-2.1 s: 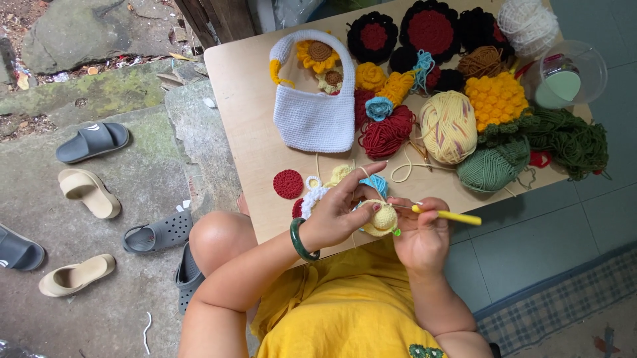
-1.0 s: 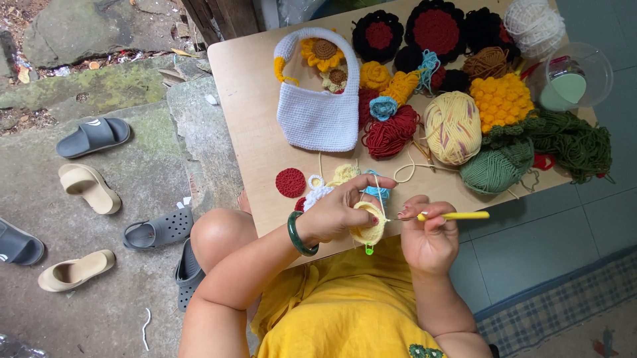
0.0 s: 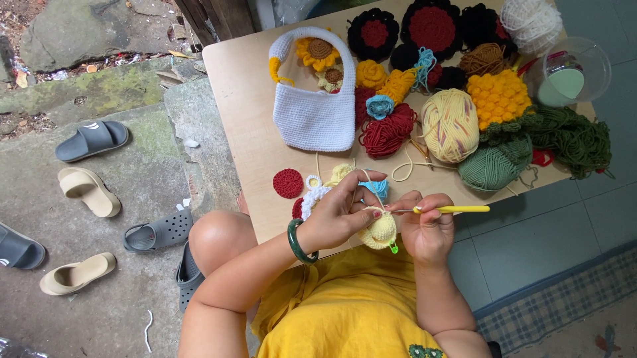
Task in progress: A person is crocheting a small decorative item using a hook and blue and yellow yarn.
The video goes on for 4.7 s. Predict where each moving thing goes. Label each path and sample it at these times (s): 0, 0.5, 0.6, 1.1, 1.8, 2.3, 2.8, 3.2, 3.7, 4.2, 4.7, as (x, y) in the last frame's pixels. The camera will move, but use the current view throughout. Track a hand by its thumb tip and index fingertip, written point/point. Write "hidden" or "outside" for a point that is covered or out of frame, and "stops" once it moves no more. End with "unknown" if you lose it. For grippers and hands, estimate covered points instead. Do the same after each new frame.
yellow-handled crochet hook: (442, 210) (425, 252) (421, 255) (409, 259) (445, 225) (437, 235) (405, 249) (431, 240) (438, 215) (438, 209) (444, 206)
small pale yellow crochet piece with green stitch marker: (380, 230) (382, 217) (383, 216) (382, 220) (378, 222) (375, 221) (374, 220) (379, 222) (364, 224) (379, 216) (377, 224)
right hand: (437, 214)/(423, 210) (398, 244)/(401, 230) (397, 245)/(399, 233) (386, 244)/(391, 236) (436, 229)/(417, 218) (417, 237)/(407, 225) (383, 239)/(379, 229) (415, 240)/(407, 229) (436, 218)/(422, 214) (426, 207)/(416, 205) (435, 207)/(424, 206)

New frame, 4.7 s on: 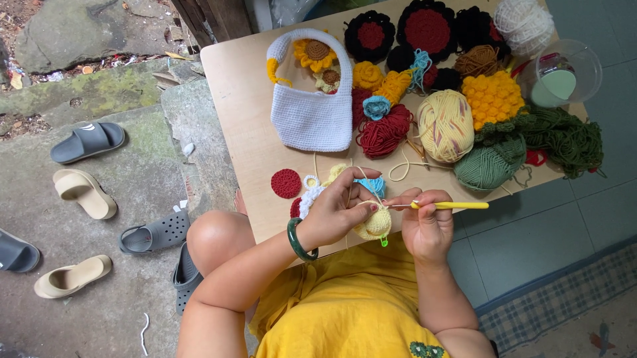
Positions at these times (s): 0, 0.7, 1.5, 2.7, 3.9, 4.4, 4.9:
yellow-handled crochet hook: (441, 205) (436, 202) (438, 208) (408, 255) (402, 252) (434, 239) (431, 221)
left hand: (374, 208)/(377, 175) (379, 215)/(379, 177) (378, 215)/(377, 171) (388, 215)/(377, 171) (388, 222)/(382, 167) (374, 215)/(379, 171) (382, 221)/(385, 182)
right hand: (432, 206)/(422, 205) (431, 207)/(423, 206) (433, 213)/(421, 209) (388, 239)/(395, 233) (382, 229)/(380, 231) (418, 238)/(410, 229) (421, 221)/(409, 216)

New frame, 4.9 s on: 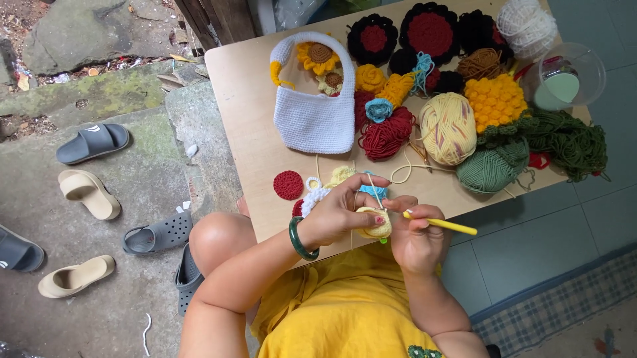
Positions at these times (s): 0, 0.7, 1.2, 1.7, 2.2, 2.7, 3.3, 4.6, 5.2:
yellow-handled crochet hook: (433, 222) (441, 213) (437, 238) (404, 250) (437, 249) (433, 234) (430, 249) (441, 219) (418, 247)
left hand: (384, 222)/(387, 183) (377, 213)/(380, 179) (373, 205)/(373, 172) (384, 208)/(372, 169) (382, 217)/(383, 171) (379, 216)/(381, 173) (382, 222)/(385, 177) (372, 215)/(380, 185) (374, 203)/(373, 170)
right hand: (423, 223)/(411, 217) (435, 214)/(423, 211) (412, 235)/(408, 223) (384, 232)/(388, 230) (414, 252)/(407, 236) (423, 234)/(410, 224) (417, 251)/(409, 237) (430, 222)/(418, 218) (392, 235)/(396, 226)

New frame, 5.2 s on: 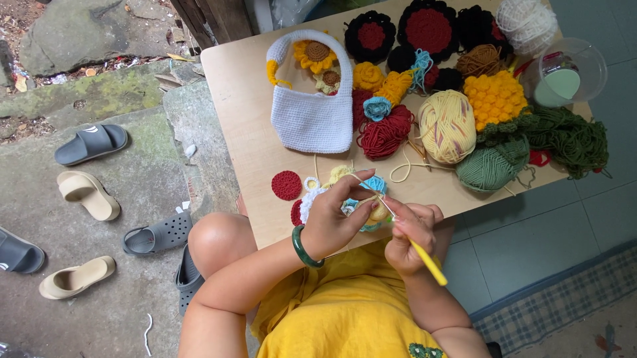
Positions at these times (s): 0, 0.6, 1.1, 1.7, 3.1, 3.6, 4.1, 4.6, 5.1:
yellow-handled crochet hook: (417, 247) (431, 245) (428, 249) (403, 258) (433, 206) (435, 238) (401, 255) (436, 238) (401, 255)
small pale yellow crochet piece with green stitch marker: (376, 213) (377, 225) (375, 216) (378, 227) (380, 233) (377, 226) stops
left hand: (372, 203)/(372, 170) (375, 215)/(377, 174) (370, 214)/(390, 189) (389, 227)/(390, 183) (375, 214)/(385, 183) (370, 211)/(378, 181) (386, 219)/(381, 182) (372, 217)/(386, 182) (377, 220)/(386, 181)
right hand: (391, 235)/(395, 226) (411, 247)/(401, 232) (398, 243)/(394, 232) (388, 233)/(386, 238) (429, 211)/(418, 208) (410, 238)/(406, 226) (381, 237)/(386, 237) (423, 240)/(410, 229) (379, 238)/(381, 235)

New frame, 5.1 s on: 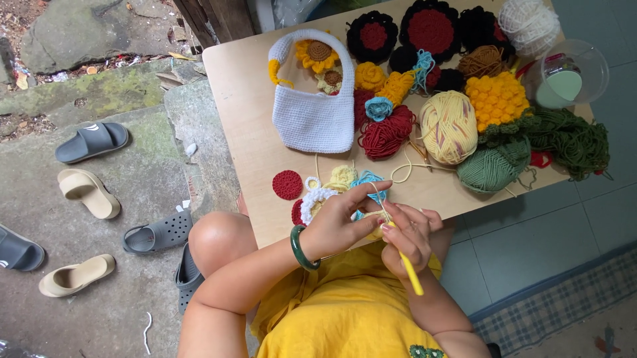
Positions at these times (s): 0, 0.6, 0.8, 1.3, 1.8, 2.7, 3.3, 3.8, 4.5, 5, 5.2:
yellow-handled crochet hook: (403, 255) (440, 241) (443, 217) (438, 217) (441, 210) (430, 255) (405, 255) (438, 241) (440, 220) (443, 221) (424, 241)
small pale yellow crochet piece with green stitch marker: (377, 224) (366, 223) (362, 229) (378, 221) (371, 234) (378, 226) (378, 223) (364, 221) (379, 220) (370, 228) (380, 223)
left hand: (380, 219)/(389, 180) (375, 219)/(387, 185) (373, 228)/(392, 199) (382, 214)/(389, 185) (373, 217)/(387, 191) (382, 218)/(386, 186) (382, 217)/(388, 181) (376, 215)/(389, 187) (384, 213)/(392, 187) (373, 215)/(386, 190) (377, 212)/(387, 185)
right hand: (381, 237)/(383, 234) (425, 242)/(415, 231) (440, 222)/(425, 219) (429, 217)/(418, 212) (430, 216)/(419, 214) (406, 252)/(402, 237) (384, 236)/(386, 234) (421, 241)/(413, 230) (431, 218)/(421, 213) (428, 225)/(415, 220) (399, 235)/(399, 224)

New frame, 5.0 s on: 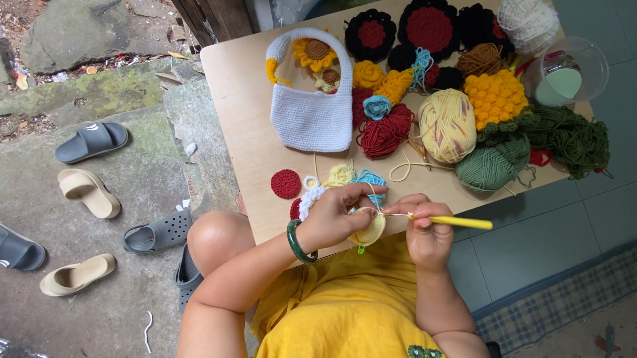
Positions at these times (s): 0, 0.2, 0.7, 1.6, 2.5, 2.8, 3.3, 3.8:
yellow-handled crochet hook: (441, 220) (422, 240) (414, 253) (436, 241) (438, 242) (436, 209) (422, 241) (426, 224)
small pale yellow crochet piece with green stitch marker: (368, 228) (378, 223) (382, 223) (374, 221) (374, 218) (373, 220) (373, 211) (371, 221)
left hand: (371, 214)/(384, 189) (376, 212)/(385, 184) (381, 212)/(383, 179) (373, 210)/(379, 180) (373, 212)/(385, 177) (370, 214)/(385, 180) (368, 206)/(384, 180) (375, 211)/(381, 171)
right hand: (426, 224)/(413, 219) (397, 234)/(397, 223) (392, 244)/(397, 233) (411, 244)/(408, 229) (414, 240)/(407, 229) (427, 209)/(414, 205) (390, 230)/(388, 222) (413, 223)/(405, 217)

